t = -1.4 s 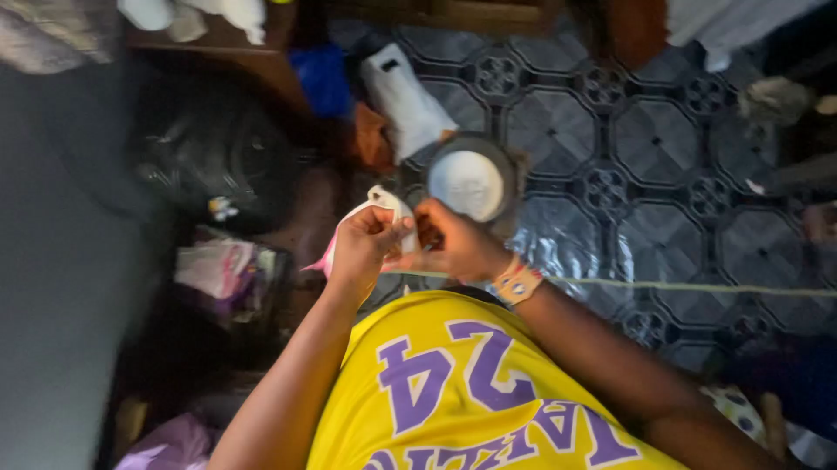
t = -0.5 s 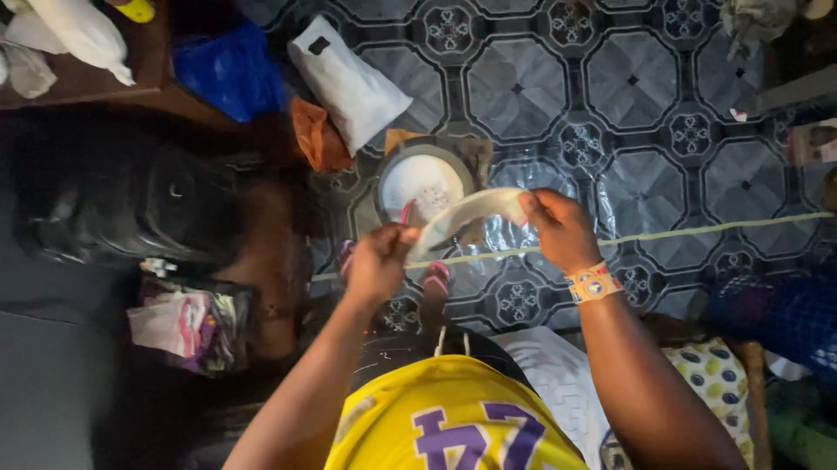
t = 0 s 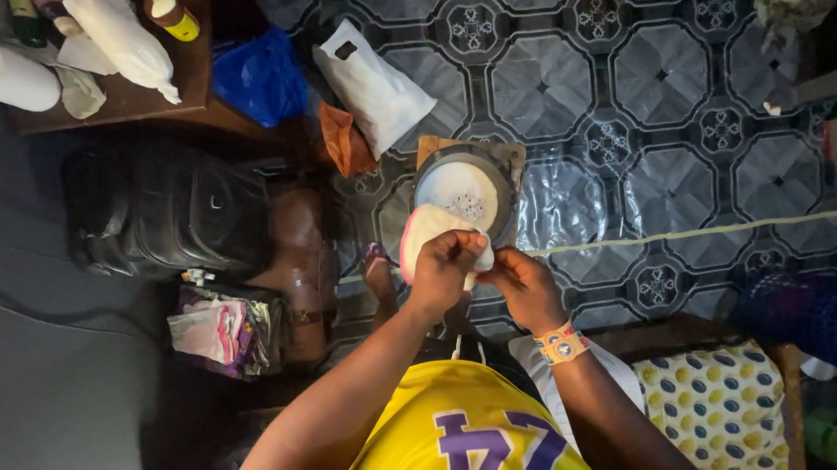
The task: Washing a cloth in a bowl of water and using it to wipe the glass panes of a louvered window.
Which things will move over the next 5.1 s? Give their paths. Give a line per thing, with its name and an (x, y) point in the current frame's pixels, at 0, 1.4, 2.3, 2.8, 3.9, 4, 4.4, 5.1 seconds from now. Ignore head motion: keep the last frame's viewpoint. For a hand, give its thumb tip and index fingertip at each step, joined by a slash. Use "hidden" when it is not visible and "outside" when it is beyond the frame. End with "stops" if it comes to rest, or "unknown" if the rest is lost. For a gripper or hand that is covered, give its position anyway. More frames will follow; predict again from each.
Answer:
cream striped cloth with pink edging: (432, 232) (491, 272) (456, 168) (445, 172) (450, 178) (451, 186) (459, 199) (461, 205)
left hand: (480, 241)/(482, 243) (415, 209)/(430, 190) (444, 221)/(441, 204) (442, 218)/(440, 204) (444, 219)/(438, 212) (444, 221)/(440, 214) (454, 207)/(458, 205) (458, 213)/(459, 202)
right hand: (487, 271)/(481, 266) (568, 314)/(578, 312) (457, 188)/(465, 183) (444, 191)/(462, 167) (454, 199)/(472, 189) (464, 202)/(472, 191) (452, 179)/(446, 190) (466, 196)/(462, 189)

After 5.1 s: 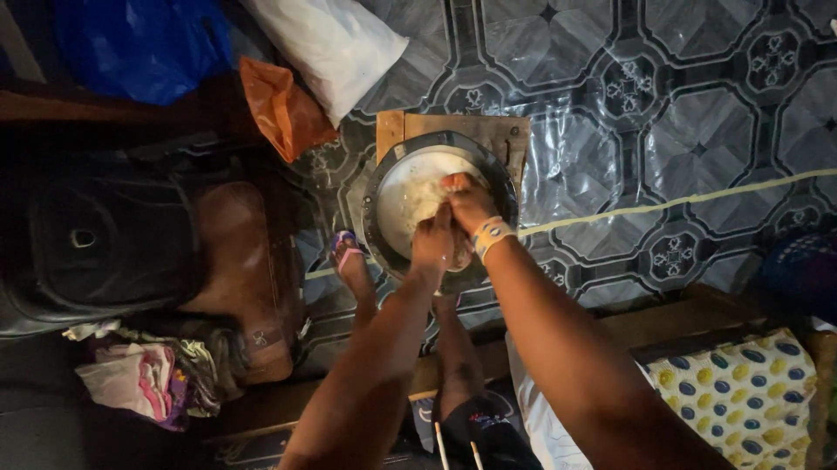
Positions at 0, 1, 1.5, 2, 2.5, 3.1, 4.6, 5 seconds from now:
cream striped cloth with pink edging: (447, 206) (438, 201) (445, 205) (444, 214) (467, 200) (461, 216) (424, 232) (437, 236)
left hand: (446, 219)/(445, 204) (436, 190)/(438, 189) (442, 215)/(431, 215) (441, 236)/(425, 223) (402, 198)/(404, 194) (439, 231)/(431, 228) (422, 220)/(436, 215) (415, 210)/(440, 213)
right hand: (451, 194)/(445, 186) (457, 220)/(448, 198) (469, 207)/(469, 198) (473, 203)/(470, 200) (530, 186)/(534, 171) (512, 193)/(512, 202) (424, 211)/(430, 220) (431, 194)/(438, 203)

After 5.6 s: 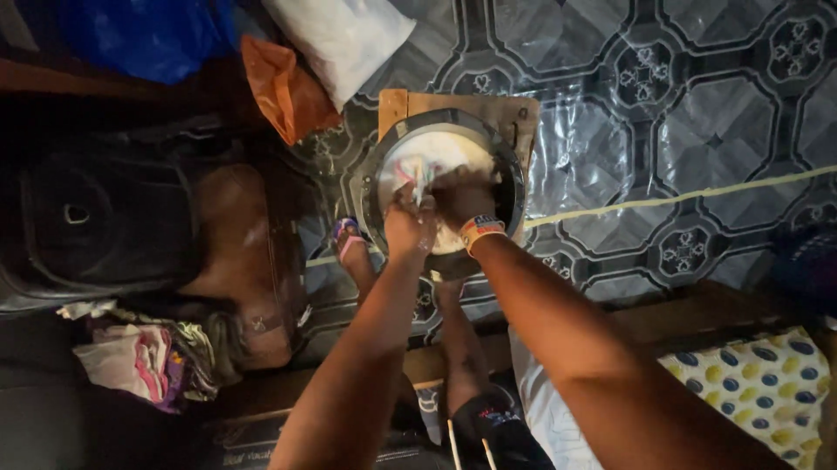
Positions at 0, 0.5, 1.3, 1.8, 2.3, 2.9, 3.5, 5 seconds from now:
cream striped cloth with pink edging: (418, 180) (432, 214) (449, 198) (443, 216) (434, 212) (455, 222) (423, 215) (445, 218)
left hand: (420, 208)/(408, 183) (434, 215)/(451, 207) (444, 205)/(457, 208) (427, 185)/(448, 186) (431, 197)/(435, 191) (442, 200)/(447, 197) (420, 191)/(425, 179) (425, 183)/(442, 180)
right hand: (446, 189)/(443, 170) (453, 207)/(457, 203) (453, 189)/(452, 184) (423, 234)/(423, 237) (445, 201)/(438, 184) (453, 178)/(456, 172) (412, 228)/(414, 235) (447, 191)/(455, 188)

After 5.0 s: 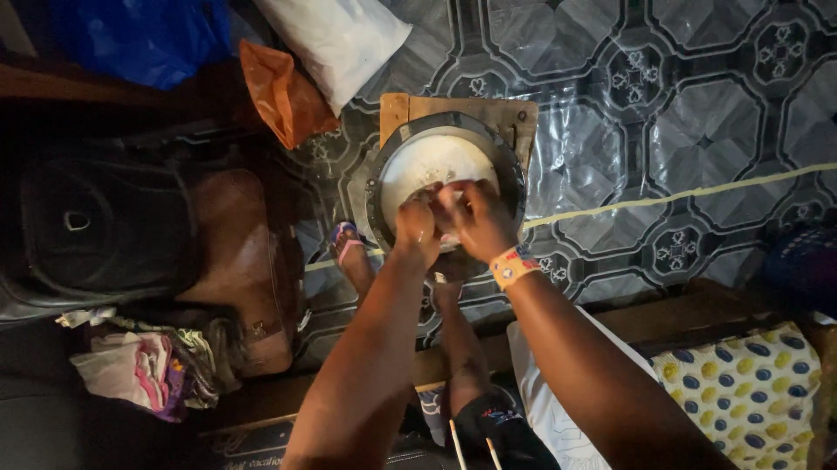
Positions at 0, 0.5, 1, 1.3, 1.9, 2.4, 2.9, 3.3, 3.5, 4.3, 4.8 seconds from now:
cream striped cloth with pink edging: (446, 222) (444, 213) (445, 205) (456, 232) (492, 202) (442, 191) (459, 220) (461, 183) (441, 201) (461, 215) (447, 210)
left hand: (425, 188)/(441, 185) (440, 203)/(429, 190) (456, 220)/(433, 183) (459, 231)/(453, 208) (430, 198)/(428, 192) (471, 233)/(474, 213) (465, 221)/(454, 192) (450, 206)/(459, 202) (446, 206)/(467, 202) (452, 224)/(443, 201) (460, 191)/(449, 199)
right hand: (449, 194)/(456, 192) (441, 183)/(448, 158) (449, 205)/(445, 200) (472, 242)/(471, 235) (551, 231)/(551, 191) (456, 206)/(457, 191) (472, 221)/(461, 209) (490, 180)/(487, 159) (453, 226)/(451, 206) (472, 221)/(464, 222) (449, 224)/(450, 212)

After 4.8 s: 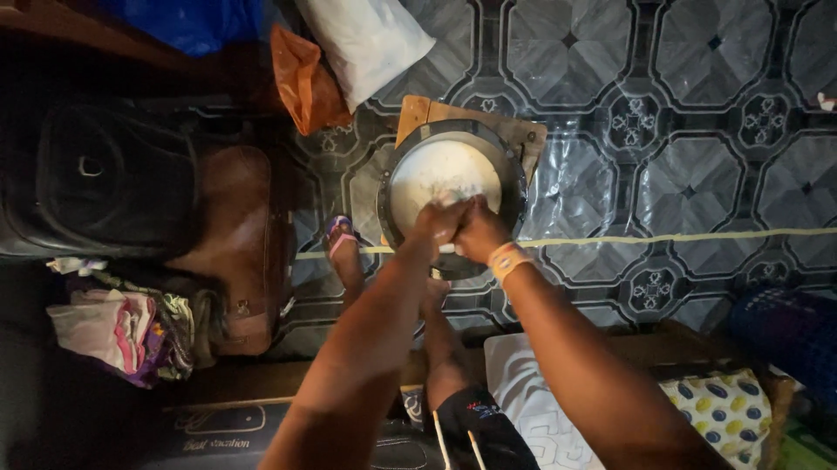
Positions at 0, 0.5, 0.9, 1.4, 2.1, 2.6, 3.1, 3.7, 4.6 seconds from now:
cream striped cloth with pink edging: (452, 215) (475, 227) (471, 246) (460, 216) (451, 205) (447, 195) (462, 209) (496, 247) (402, 303)
left hand: (468, 198)/(455, 206) (468, 256)/(474, 211) (463, 241)/(471, 223) (454, 240)/(458, 236) (461, 232)/(457, 233) (456, 216)/(428, 192) (462, 223)/(458, 220) (478, 272)/(471, 254) (366, 292)/(386, 281)
right hand: (453, 228)/(456, 218) (475, 237)/(469, 238) (467, 252)/(471, 256) (468, 225)/(471, 220) (452, 208)/(450, 195) (458, 210)/(465, 186) (493, 209)/(483, 196) (528, 243)/(534, 201) (446, 339)/(451, 324)

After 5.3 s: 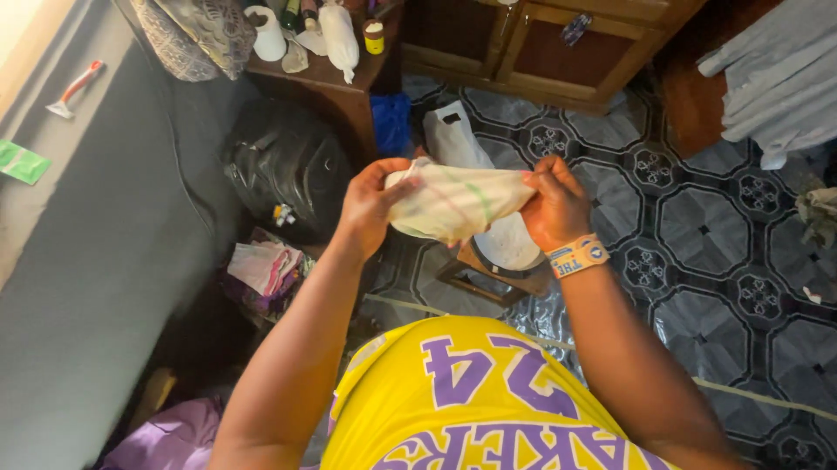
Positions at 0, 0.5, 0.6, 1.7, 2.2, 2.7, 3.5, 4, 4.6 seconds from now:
cream striped cloth with pink edging: (458, 201) (449, 195) (445, 204) (481, 192) (476, 163) (475, 152) (485, 135) (485, 164) (469, 207)
left hand: (416, 181)/(410, 163) (389, 169)/(382, 141) (401, 172)/(398, 145) (417, 164)/(417, 165) (406, 124)/(410, 133) (395, 115)/(396, 99) (384, 105)/(383, 90) (399, 101)/(397, 110) (477, 161)/(473, 158)
right hand: (531, 175)/(539, 172) (532, 185)/(523, 174) (510, 181)/(488, 186) (574, 164)/(567, 161) (585, 149)/(593, 130) (569, 148)/(573, 125) (597, 119)/(609, 115) (591, 105)/(603, 106) (494, 156)/(485, 154)

